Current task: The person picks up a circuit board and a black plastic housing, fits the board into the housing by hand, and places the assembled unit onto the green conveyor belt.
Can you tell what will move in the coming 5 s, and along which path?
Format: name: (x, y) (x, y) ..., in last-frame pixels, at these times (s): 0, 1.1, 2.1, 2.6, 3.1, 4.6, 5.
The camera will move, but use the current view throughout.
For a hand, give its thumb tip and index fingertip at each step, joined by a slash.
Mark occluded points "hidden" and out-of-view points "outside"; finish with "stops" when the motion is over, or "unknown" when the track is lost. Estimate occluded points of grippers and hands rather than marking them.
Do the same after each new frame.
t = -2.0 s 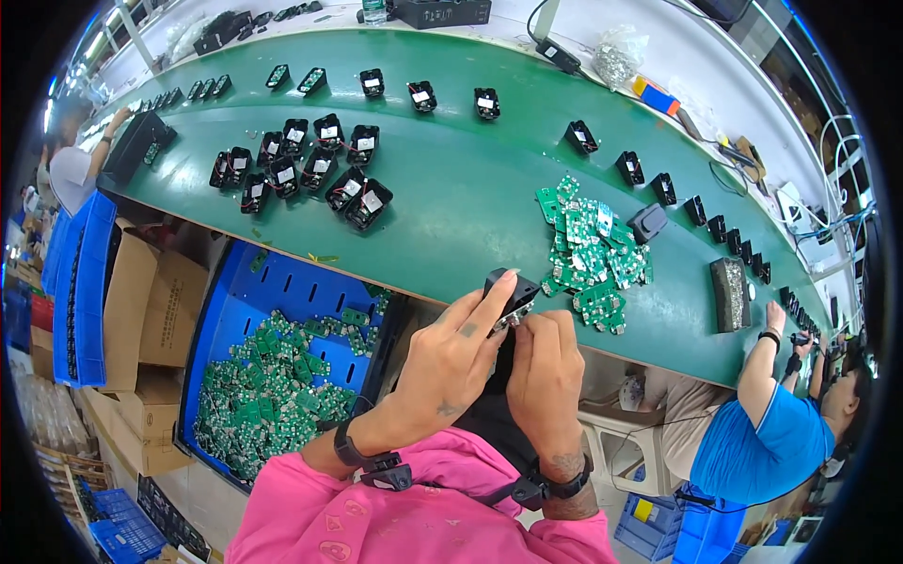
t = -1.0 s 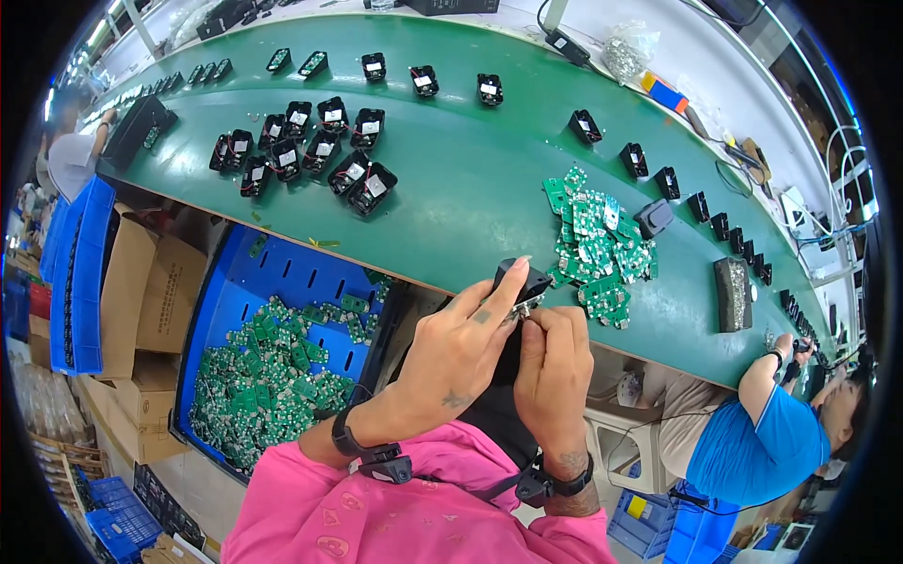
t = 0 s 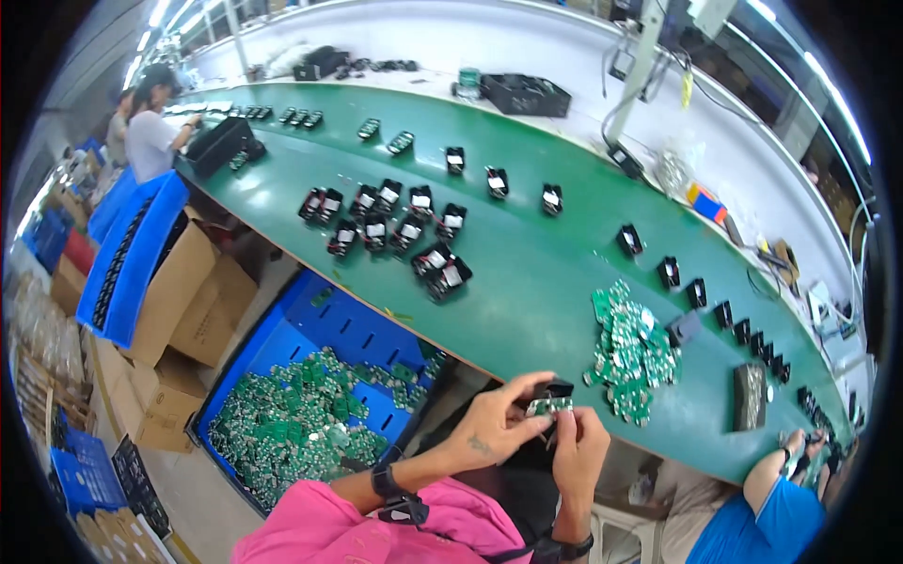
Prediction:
black plastic housing: (553, 393) (547, 417) (561, 415) (554, 416) (562, 408) (482, 187) (395, 143)
green circuit board: (550, 406) (551, 444) (560, 414) (556, 415) (564, 406) (483, 184) (396, 141)
left hand: (541, 413)/(548, 375) (532, 442)/(554, 391) (540, 422)/(553, 390) (535, 412)/(542, 384) (547, 396)/(563, 390) (483, 209)/(470, 183) (401, 155)/(385, 147)
right hand: (572, 409)/(569, 412) (560, 437)/(556, 450) (573, 421)/(575, 415) (546, 410)/(549, 398) (578, 393)/(555, 386) (534, 381)/(551, 358) (532, 390)/(538, 379)

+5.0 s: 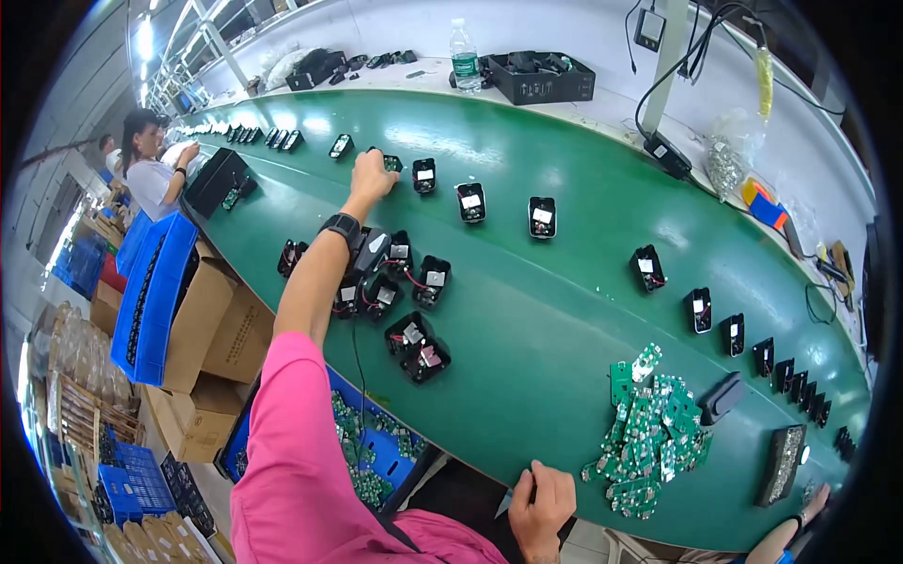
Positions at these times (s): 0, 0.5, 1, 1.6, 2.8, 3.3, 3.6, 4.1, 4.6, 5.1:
black plastic housing: (470, 202) (470, 202) (519, 275) (538, 435) stops
green circuit board: hidden hidden hidden (655, 388) (580, 449) (570, 433) (542, 419) (522, 418) (547, 427) (573, 434)
left hand: (398, 176)/(380, 168) (427, 179)/(411, 148) (495, 304)/(517, 246) (517, 449)/(524, 400) (540, 411)/(533, 397) (529, 417)/(519, 396) (514, 418)/(520, 402) (507, 418)/(511, 412) (510, 416)/(522, 400) (536, 438)/(545, 434)
right hand: (528, 474)/(534, 466) (534, 475)/(539, 470) (623, 465)/(636, 453) (637, 406)/(655, 382) (584, 469)/(575, 472) (579, 454)/(566, 457) (556, 441)/(542, 445) (544, 448)/(539, 450) (567, 443)/(558, 444) (601, 444)/(588, 449)

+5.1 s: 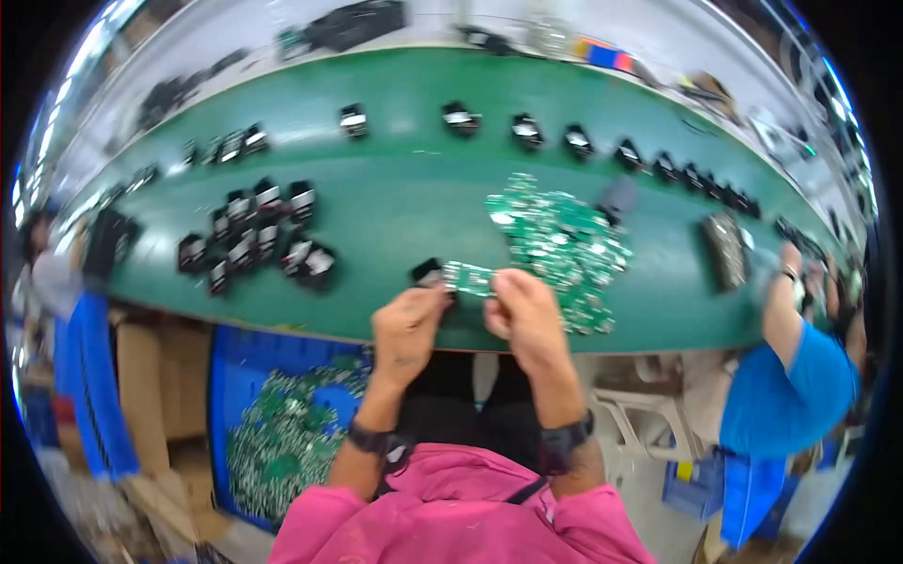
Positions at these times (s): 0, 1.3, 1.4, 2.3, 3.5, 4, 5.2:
black plastic housing: (430, 278) (403, 290) (428, 294) (451, 349) (457, 366) (432, 362) (484, 383)
green circuit board: (468, 279) (390, 293) (419, 299) (459, 360) hidden (409, 355) (480, 401)
left hand: (438, 301)/(445, 294) (399, 309)/(390, 266) (427, 318)/(419, 270) (456, 376)/(441, 317) (452, 390)/(478, 341) (415, 364)/(402, 322) (464, 385)/(465, 342)
right hand: (500, 274)/(492, 286) (423, 284)/(429, 291) (447, 295)/(451, 300) (484, 375)/(485, 373) (485, 383)/(484, 378) (437, 373)/(448, 366) (500, 388)/(490, 397)

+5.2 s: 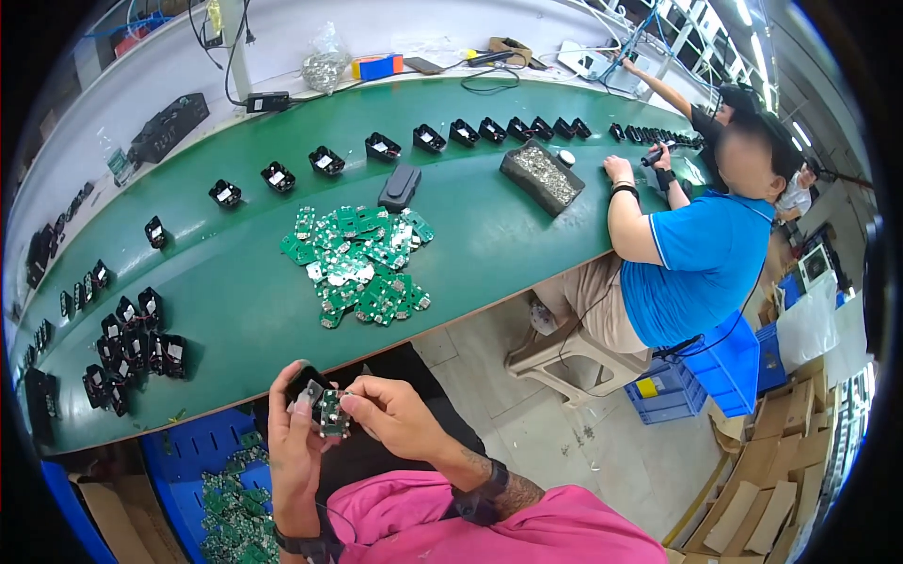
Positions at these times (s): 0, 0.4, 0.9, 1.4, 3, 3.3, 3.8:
black plastic housing: (308, 391) (309, 397) (293, 399) (301, 394) (113, 260) (121, 265) hidden
green circuit board: (333, 413) (311, 412) (297, 402) (297, 394) (111, 255) (119, 259) hidden
black plastic housing: (157, 233) (157, 233) (157, 233) (157, 233) (157, 233) (157, 233) (140, 241)
left hand: (311, 403)/(302, 367) (328, 413)/(310, 372) (335, 423)/(321, 369) (332, 407)/(322, 364) (122, 259)/(110, 272) (132, 263)/(117, 278) (147, 265)/(139, 245)
right hand: (344, 395)/(343, 408) (335, 409)/(336, 412) (348, 391)/(356, 395) (345, 383)/(340, 366) (274, 363)/(270, 349) (278, 368)/(273, 355) (267, 376)/(262, 359)

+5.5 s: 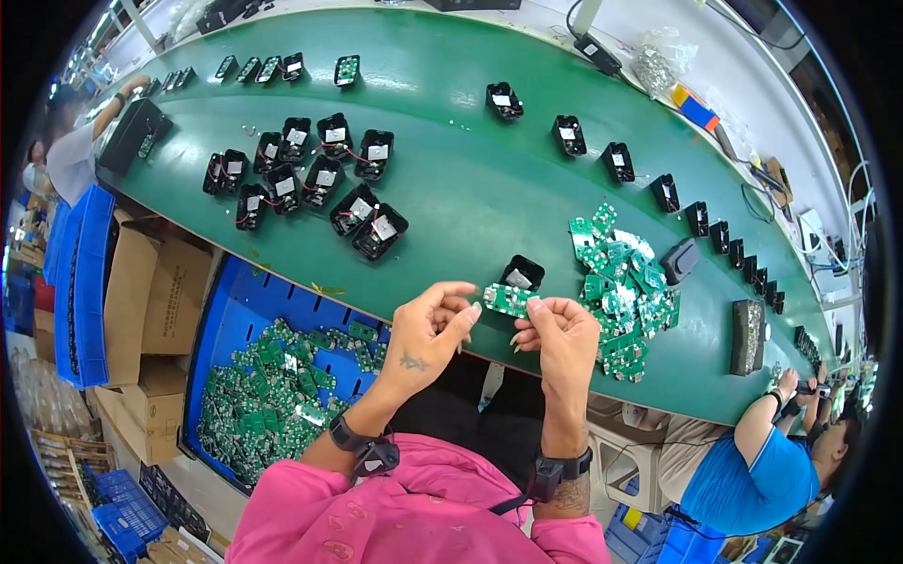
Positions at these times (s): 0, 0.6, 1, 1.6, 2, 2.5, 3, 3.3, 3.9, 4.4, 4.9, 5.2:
black plastic housing: (522, 276) (540, 279) (537, 281) (522, 315) (513, 339) (513, 360) (504, 368) (510, 386) (501, 410) stops
green circuit board: (509, 300) (526, 292) (521, 297) (510, 333) (503, 355) (504, 376) (509, 389) (511, 424) (509, 421) stops
left hand: (476, 315)/(473, 291) (518, 315)/(528, 257) (519, 313)/(539, 260) (518, 350)/(534, 296) (509, 370)/(522, 322) (503, 386)/(528, 341) (502, 413)/(509, 343) (497, 420)/(507, 353) (504, 429)/(513, 375) (495, 445)/(513, 378) (494, 442)/(511, 385) (499, 442)/(514, 386)
right hand: (537, 299)/(534, 307) (547, 301)/(546, 313) (541, 303)/(537, 313) (523, 333)/(530, 325) (536, 350)/(536, 346) (520, 372)/(524, 372) (516, 401)/(519, 403) (526, 429)/(526, 428) (530, 434)/(525, 430) (529, 424)/(524, 419) (516, 423)/(519, 417) (515, 420)/(516, 419)

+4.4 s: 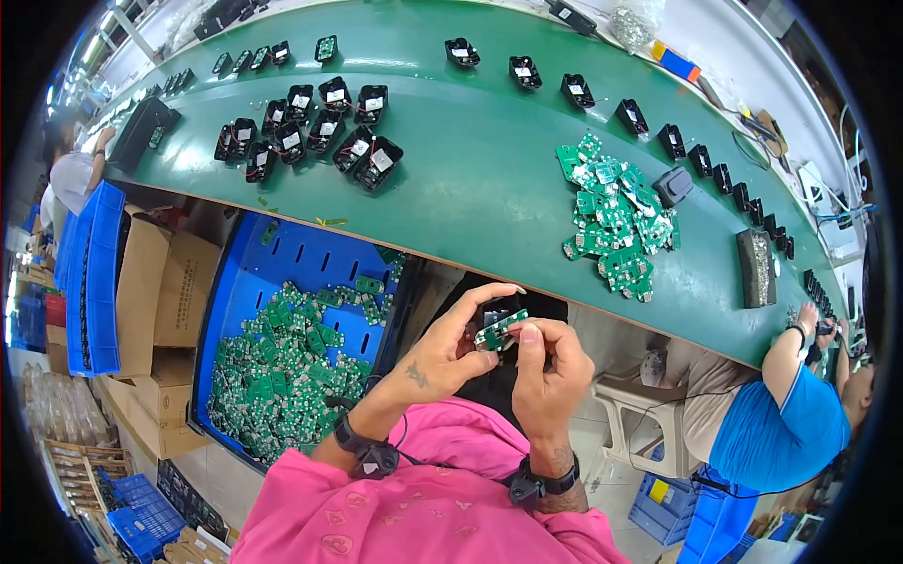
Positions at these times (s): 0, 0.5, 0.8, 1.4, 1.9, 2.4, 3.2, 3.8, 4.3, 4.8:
black plastic housing: (498, 314) (501, 314) (504, 315) (499, 306) (506, 307) (505, 307) (517, 303) (529, 320) (512, 321) (528, 322)
green circuit board: (501, 330) (500, 331) (504, 333) (504, 323) (508, 325) (511, 328) (525, 315) (549, 336) (535, 355) (536, 346)
left hand: (499, 362)/(509, 287) (497, 359)/(508, 295) (502, 357)/(511, 296) (496, 344)/(498, 270) (495, 349)/(494, 268) (492, 352)/(501, 269) (510, 318)/(517, 283) (527, 345)/(542, 291) (508, 362)/(518, 286) (509, 340)/(527, 288)
right hand: (531, 330)/(525, 329) (517, 329)/(519, 324) (515, 327)/(517, 327) (522, 338)/(526, 337) (522, 344)/(526, 339) (526, 347)/(525, 339) (537, 327)/(536, 328) (561, 327)/(557, 329) (548, 345)/(542, 353) (548, 336)/(545, 341)

